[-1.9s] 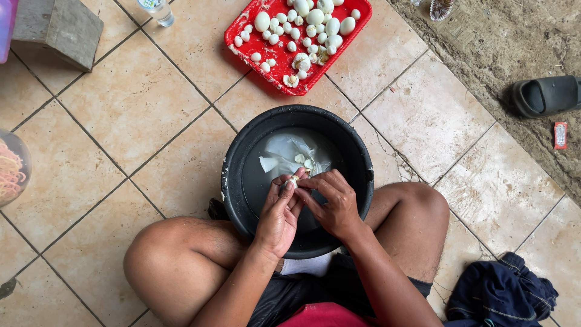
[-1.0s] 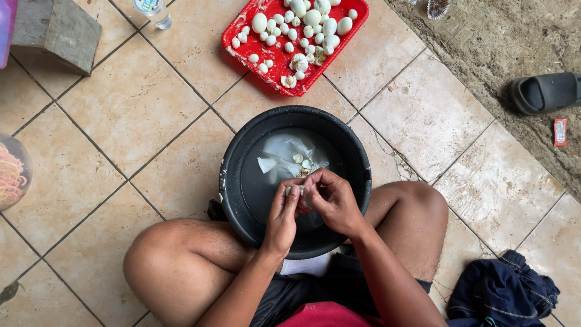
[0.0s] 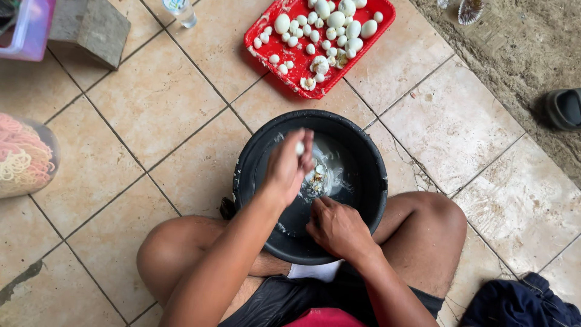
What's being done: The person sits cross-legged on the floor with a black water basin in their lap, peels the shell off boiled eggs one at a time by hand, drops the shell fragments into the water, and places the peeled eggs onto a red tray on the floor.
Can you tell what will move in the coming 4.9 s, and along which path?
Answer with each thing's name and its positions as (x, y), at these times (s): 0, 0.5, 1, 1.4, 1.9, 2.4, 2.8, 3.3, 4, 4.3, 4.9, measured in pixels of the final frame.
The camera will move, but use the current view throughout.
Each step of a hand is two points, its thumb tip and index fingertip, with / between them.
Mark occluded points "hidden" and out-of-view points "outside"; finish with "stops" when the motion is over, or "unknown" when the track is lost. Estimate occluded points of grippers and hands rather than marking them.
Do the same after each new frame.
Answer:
small boiled quail egg: (300, 148) (305, 60) stops
small boiled quail egg: hidden hidden hidden hidden hidden (317, 201) (309, 192) (301, 188) (302, 194) (307, 198) (307, 200)
left hand: (301, 132)/(310, 137) (311, 122)/(331, 159) (294, 208)/(291, 200) (282, 218)/(284, 206) (282, 230)/(278, 220) (315, 200)/(317, 194) (312, 196)/(313, 187) (305, 197)/(305, 180) (304, 200)/(311, 185) (307, 200)/(316, 189) (306, 200)/(316, 186)
right hand: (310, 222)/(319, 215) (313, 225)/(319, 218) (316, 214)/(319, 213) (308, 248)/(308, 238) (314, 270)/(312, 258) (311, 214)/(310, 196) (306, 202)/(309, 185) (314, 196)/(313, 189) (310, 203)/(310, 198) (317, 200)/(320, 198) (318, 196)/(321, 194)

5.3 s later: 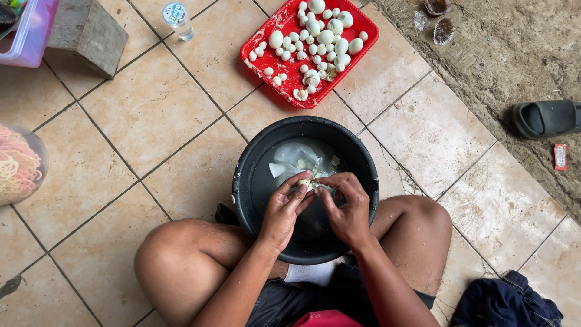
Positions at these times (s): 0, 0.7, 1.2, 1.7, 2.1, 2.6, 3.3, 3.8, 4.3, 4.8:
left hand: (305, 188)/(310, 174) (308, 195)/(314, 179) (311, 197)/(314, 185) (302, 189)/(309, 176) (308, 190)/(319, 178) (305, 189)/(311, 175) (311, 195)/(317, 181) (306, 197)/(310, 187) (298, 196)/(301, 182) (307, 197)/(316, 180)
right hand: (322, 190)/(321, 181) (335, 184)/(337, 183) (326, 192)/(329, 190) (320, 192)/(319, 186) (325, 186)/(323, 186) (332, 182)/(331, 175) (323, 192)/(325, 192) (332, 183)/(331, 184) (323, 189)/(327, 183) (323, 189)/(322, 188)

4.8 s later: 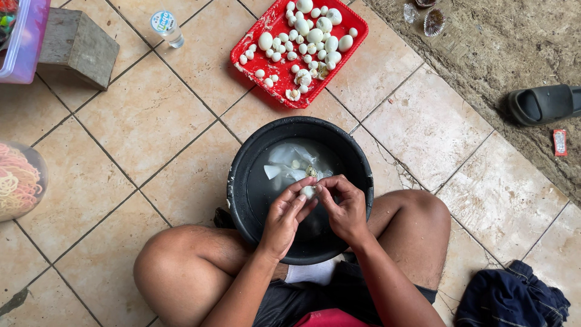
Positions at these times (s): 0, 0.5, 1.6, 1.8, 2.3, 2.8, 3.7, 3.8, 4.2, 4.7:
left hand: (302, 196)/(310, 178) (293, 189)/(304, 179) (310, 183)/(307, 181) (293, 206)/(293, 203) (308, 186)/(316, 190) (313, 98)/(310, 87) (303, 212)/(304, 202) (306, 219)/(305, 208) (303, 232)/(303, 217) (303, 228)/(300, 212)
right hand: (318, 188)/(317, 186) (322, 182)/(319, 180) (328, 183)/(330, 180) (326, 187)/(328, 185) (315, 225)/(317, 216) (314, 216)/(313, 204) (327, 207)/(325, 204) (326, 210)/(322, 208) (319, 233)/(310, 220) (314, 251)/(314, 246)

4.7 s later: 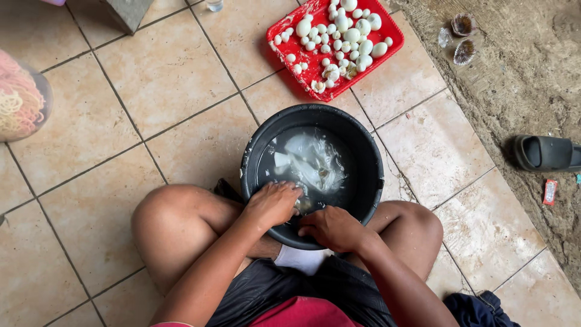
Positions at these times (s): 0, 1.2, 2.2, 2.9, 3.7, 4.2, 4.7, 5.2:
small boiled quail egg: (297, 208) (310, 167) (308, 166) (312, 172) (306, 163) (311, 168) stops
left hand: (295, 211)/(295, 196) (315, 172)/(311, 165) (311, 171)/(316, 157) (313, 177)/(317, 164) (301, 166)/(307, 157) (310, 166)/(318, 153) (314, 175)/(315, 164) (314, 170)/(319, 165)
right hand: (303, 232)/(303, 228) (314, 174)/(316, 162) (318, 170)/(318, 164) (316, 173)/(319, 168) (315, 167)/(317, 160) (319, 169)/(321, 169) (323, 167)/(325, 167) (334, 160)/(334, 160)

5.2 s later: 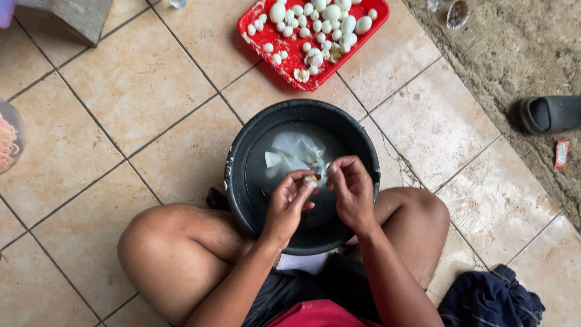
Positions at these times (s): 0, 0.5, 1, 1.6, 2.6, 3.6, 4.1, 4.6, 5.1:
small boiled quail egg: (310, 180) (304, 185) (302, 184) (296, 186) (299, 192) (295, 193) (299, 189) hidden hidden
left hand: (311, 181)/(316, 173) (300, 184)/(307, 177) (296, 182)/(308, 173) (290, 184)/(305, 172) (295, 188)/(313, 176) (291, 183)/(303, 185) (297, 186)/(306, 185) (309, 198)/(300, 196) (295, 81)/(322, 80)
right hand: (332, 166)/(332, 166) (314, 184)/(317, 181) (319, 183)/(321, 183) (304, 190)/(306, 179) (309, 195)/(310, 185) (301, 199)/(301, 185) (327, 176)/(327, 172) (331, 177)/(333, 171) (316, 201)/(317, 196)

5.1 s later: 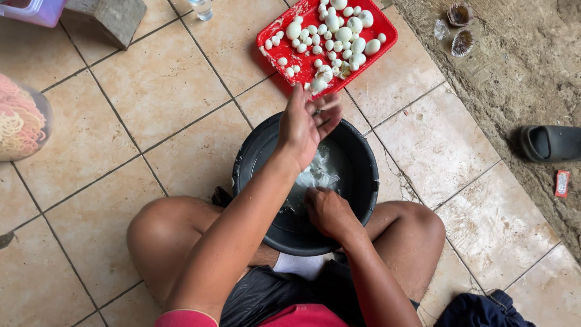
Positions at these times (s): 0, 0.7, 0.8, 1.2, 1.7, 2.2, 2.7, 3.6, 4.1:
small boiled quail egg: hidden hidden hidden hidden (294, 238) (299, 210) (305, 176) (310, 188) (309, 190)
left hand: (297, 91)/(321, 93) (280, 201)/(280, 202) (281, 200)/(279, 201) (275, 211)/(279, 206) (292, 241)/(286, 241) (307, 195)/(305, 194) (307, 169)/(305, 175) (309, 179)/(307, 189) (311, 185)/(309, 192)
right hand: (309, 203)/(310, 199) (307, 213)/(313, 209) (301, 209)/(308, 206) (292, 222)/(283, 205) (304, 236)/(294, 225) (307, 196)/(300, 190) (298, 186)/(306, 167) (299, 188)/(311, 180) (297, 191)/(318, 182)

